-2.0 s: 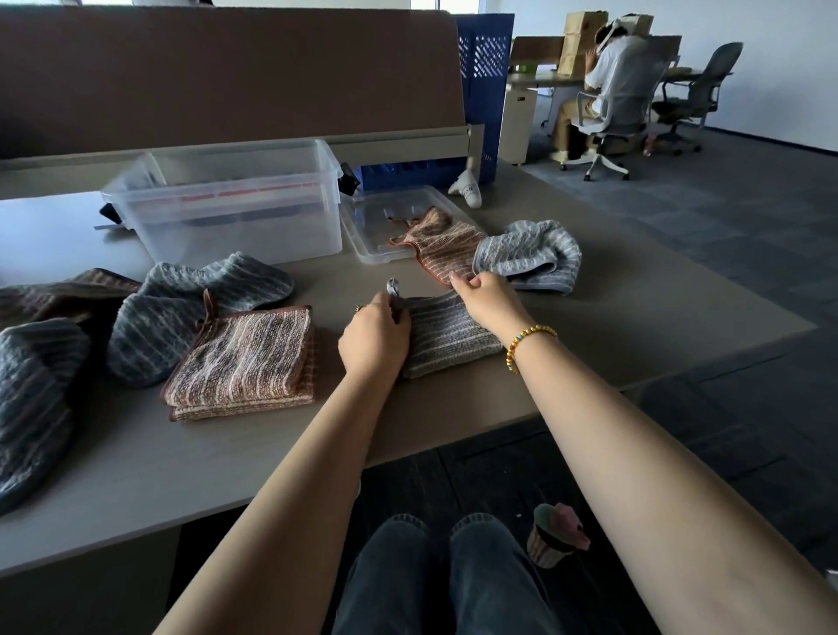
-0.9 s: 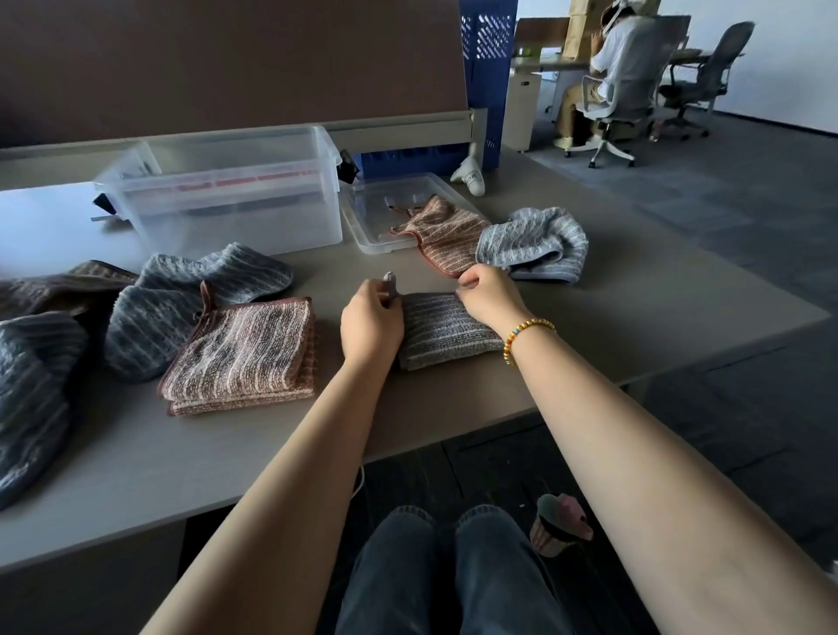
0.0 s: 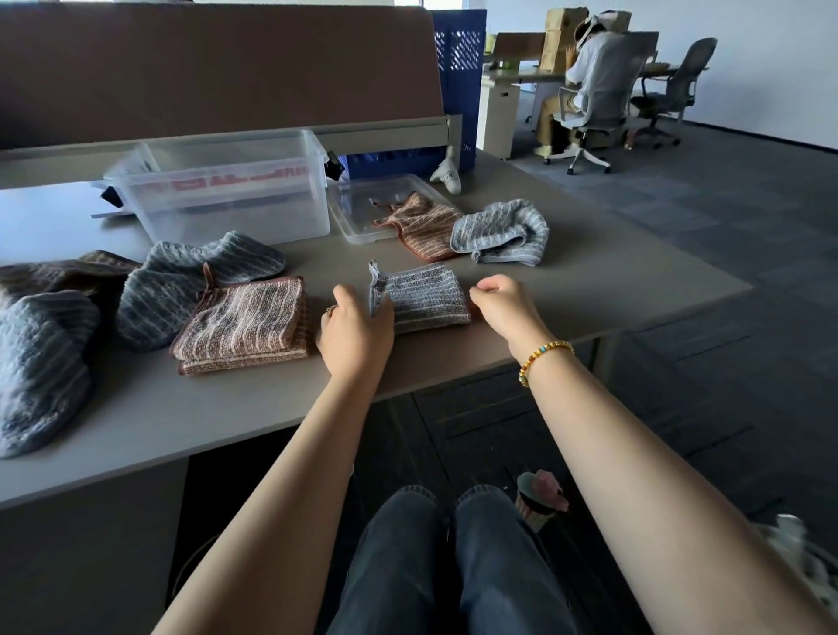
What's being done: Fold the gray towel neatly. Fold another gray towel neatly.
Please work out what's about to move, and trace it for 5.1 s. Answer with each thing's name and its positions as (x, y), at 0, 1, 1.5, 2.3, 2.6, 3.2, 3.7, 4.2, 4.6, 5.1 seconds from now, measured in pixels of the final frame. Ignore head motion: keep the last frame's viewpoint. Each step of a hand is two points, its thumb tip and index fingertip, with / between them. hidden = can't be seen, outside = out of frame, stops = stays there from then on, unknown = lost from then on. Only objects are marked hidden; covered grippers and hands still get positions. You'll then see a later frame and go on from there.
gray striped towel: (420, 297) (425, 301) (390, 245) (235, 299) (244, 303) (339, 257) stops
gray striped towel: (501, 232) (501, 232) (501, 232) (501, 232) (501, 232) (501, 232) (502, 225) (494, 243) (499, 254) (500, 260)
folded brown striped towel stack: (244, 325) (244, 325) (244, 325) (244, 325) (252, 348) (352, 292) (345, 296) stops
left hand: (382, 296)/(352, 300) (386, 314)/(387, 288) (363, 255)/(373, 273) (173, 297)/(192, 273) (193, 309)/(188, 319) (290, 266)/(281, 254) (433, 271)/(451, 239) (462, 268)/(463, 255) (482, 268)/(478, 269) (451, 262)/(466, 260)
right hand: (472, 289)/(475, 295) (448, 260)/(468, 285) (411, 227)/(405, 232) (267, 276)/(281, 288) (280, 281)/(317, 287) (398, 253)/(400, 257) (515, 252)/(521, 233) (499, 260)/(499, 263) (503, 258)/(519, 247) (471, 292)/(498, 290)

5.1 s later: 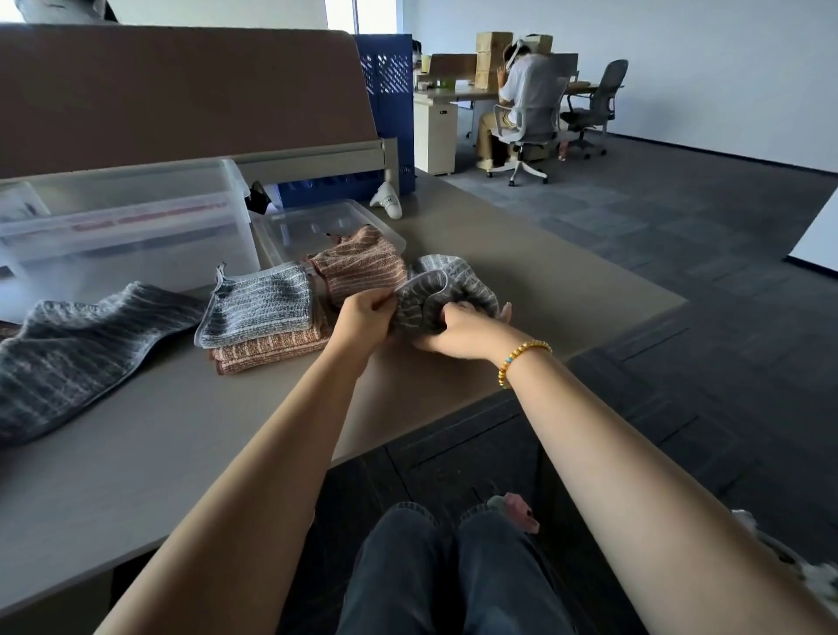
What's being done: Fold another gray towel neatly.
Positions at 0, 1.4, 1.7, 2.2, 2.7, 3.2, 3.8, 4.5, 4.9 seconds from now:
gray striped towel: (443, 293) (491, 296) (488, 297) (495, 286) (482, 300) (501, 298) (492, 289) (492, 323) (484, 328)
left hand: (391, 300)/(407, 297) (450, 320)/(443, 303) (447, 310)/(438, 317) (460, 303)/(446, 299) (447, 316)/(440, 305) (477, 322)/(467, 321) (448, 297)/(444, 304) (408, 290)/(406, 292) (402, 288)/(400, 298)
right hand: (414, 331)/(445, 323) (534, 318)/(535, 297) (542, 310)/(532, 320) (545, 316)/(550, 281) (531, 305)/(523, 292) (556, 306)/(545, 315) (559, 302)/(557, 294) (540, 294)/(543, 295) (564, 292)/(563, 307)

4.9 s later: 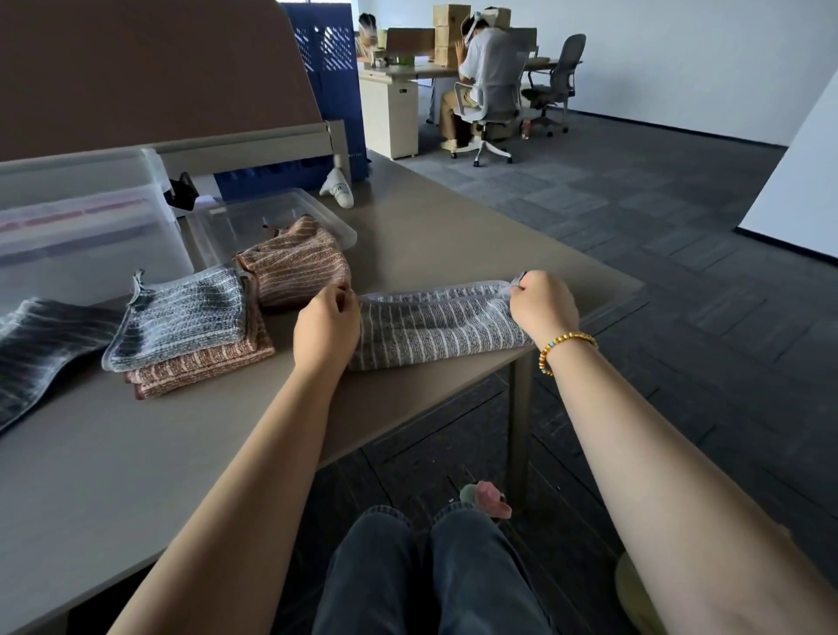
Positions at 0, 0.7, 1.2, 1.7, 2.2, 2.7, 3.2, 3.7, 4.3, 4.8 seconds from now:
gray striped towel: (439, 325) (431, 316) (433, 317) (444, 316) (437, 310) (432, 310) (443, 309) (437, 311) (435, 313) (440, 292)
left hand: (346, 288)/(347, 297) (340, 283)/(345, 282) (353, 287)/(356, 286) (372, 282)/(373, 283) (359, 278)/(350, 284) (368, 295)/(367, 313) (404, 289)/(394, 299) (398, 295)/(384, 291) (384, 342)/(423, 308) (409, 292)/(399, 322)
right hand: (519, 282)/(520, 297) (521, 277)/(521, 275) (521, 282)/(526, 275) (533, 272)/(542, 277) (513, 266)/(522, 268) (457, 287)/(460, 288) (490, 292)/(484, 285) (491, 301)/(478, 279) (487, 330)/(462, 292) (446, 311)/(456, 307)

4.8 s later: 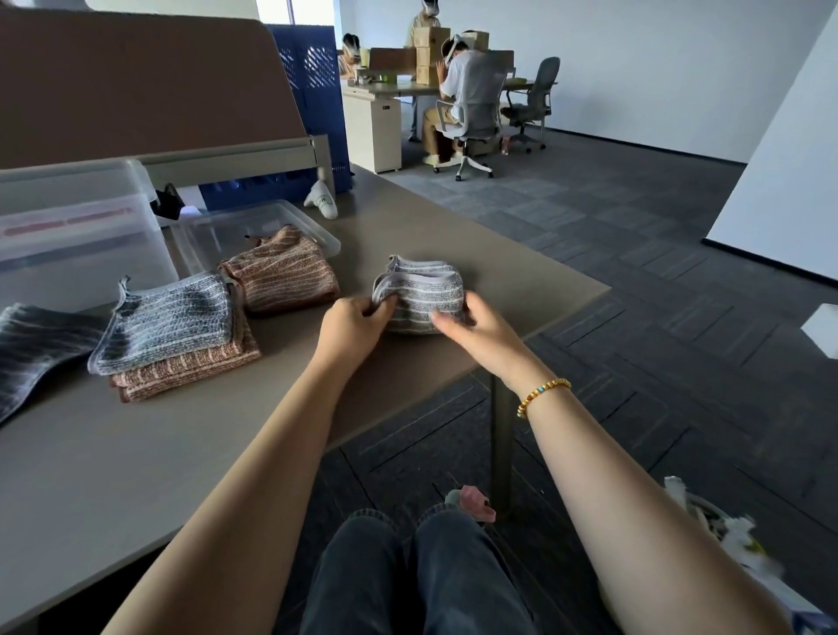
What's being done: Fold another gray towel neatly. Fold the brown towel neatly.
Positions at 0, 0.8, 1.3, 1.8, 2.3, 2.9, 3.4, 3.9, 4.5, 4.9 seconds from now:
gray striped towel: (419, 296) (417, 309) (415, 312) (419, 315) (418, 311) (420, 313) (413, 305) (235, 255) (147, 303) (169, 312)
left hand: (390, 297)/(381, 325) (382, 281)/(378, 278) (381, 279)/(381, 282) (377, 288)/(380, 282) (356, 283)/(354, 305) (377, 322)/(359, 301) (382, 324)/(356, 301) (185, 251)/(162, 236) (105, 318)/(129, 298) (154, 308)/(161, 284)
right hand: (425, 313)/(435, 310) (448, 275)/(440, 282) (450, 272)/(447, 283) (453, 277)/(453, 280) (492, 292)/(478, 289) (453, 317)/(478, 306) (428, 292)/(432, 298) (282, 234)/(289, 238) (205, 299)/(216, 272) (205, 294)/(202, 288)

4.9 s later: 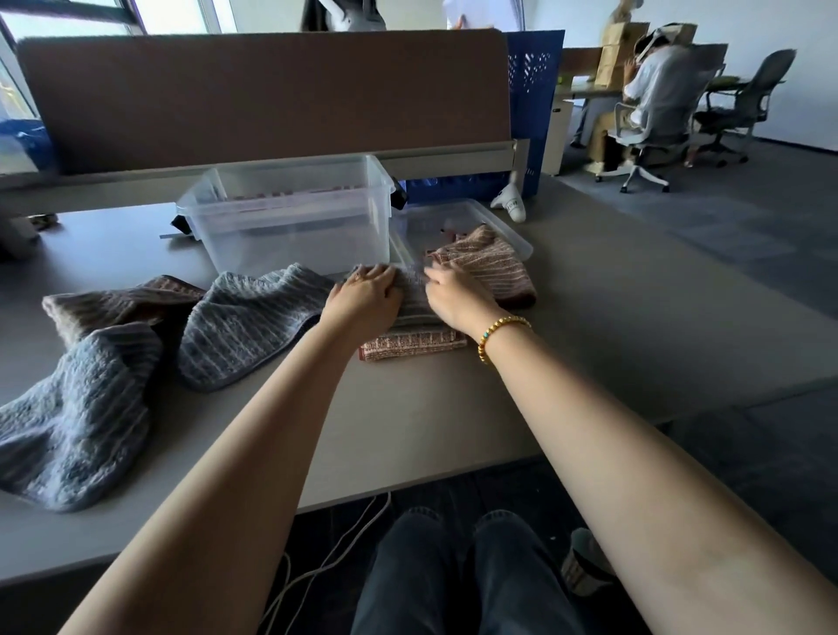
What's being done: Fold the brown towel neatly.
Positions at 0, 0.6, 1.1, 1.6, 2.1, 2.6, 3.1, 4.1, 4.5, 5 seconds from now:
gray striped towel: (410, 291) (389, 292) stops
brown striped towel: (488, 264) (491, 264) (547, 287) (590, 292) (620, 197) (590, 308) (615, 312) (593, 329) stops
left hand: (393, 284)/(396, 265) (494, 315)/(513, 299) (543, 299)/(542, 290) (520, 290)/(535, 289) (551, 162)/(564, 148) (533, 317)/(530, 324) (552, 298)/(536, 293) (525, 289)/(515, 296) (515, 291)/(512, 293) (520, 293)/(523, 290)
right hand: (433, 279)/(424, 274) (530, 304)/(522, 299) (605, 318)/(609, 304) (683, 313)/(675, 301) (714, 205)/(720, 153) (682, 340)/(648, 330) (747, 294)/(732, 314) (703, 311)/(694, 310) (703, 316)/(719, 297) (704, 307)/(697, 307)

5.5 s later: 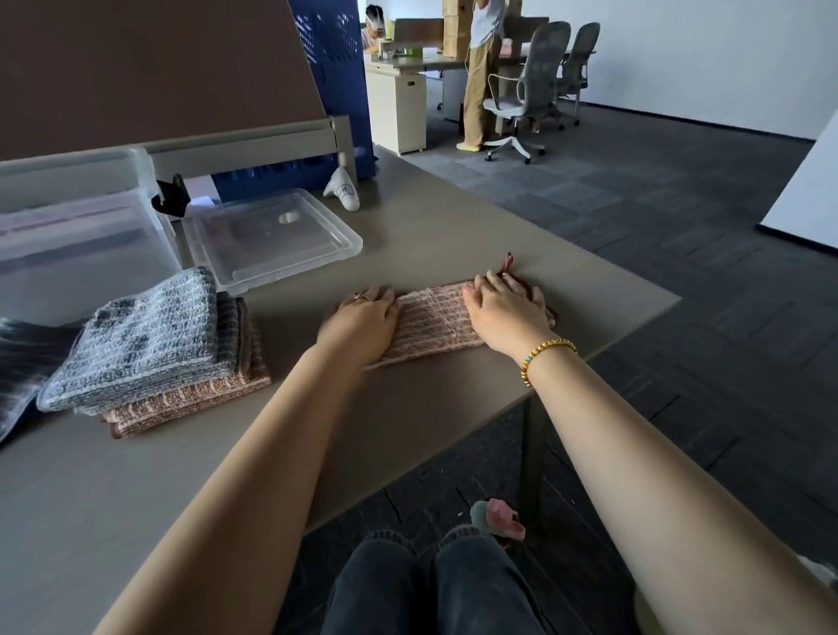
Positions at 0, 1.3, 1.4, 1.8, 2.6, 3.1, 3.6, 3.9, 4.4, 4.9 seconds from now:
brown striped towel: (436, 321) (420, 333) (419, 336) (416, 324) (417, 323) (404, 323) (414, 315) stops
left hand: (396, 299)/(393, 290) (360, 375)/(400, 324) (361, 386)/(398, 330) (384, 303)/(368, 325) (377, 298)/(374, 322) (375, 300)/(368, 308) (367, 291)/(369, 288) (351, 280)/(353, 262) (365, 292)/(348, 345) (378, 323)/(378, 351)
right hand: (470, 286)/(474, 282) (467, 351)/(442, 315) (466, 352)/(444, 310) (407, 365)/(421, 327) (454, 280)/(460, 303) (440, 285)/(444, 291) (443, 275)/(456, 296) (458, 263)/(453, 255) (485, 286)/(476, 303) (446, 298)/(469, 305)

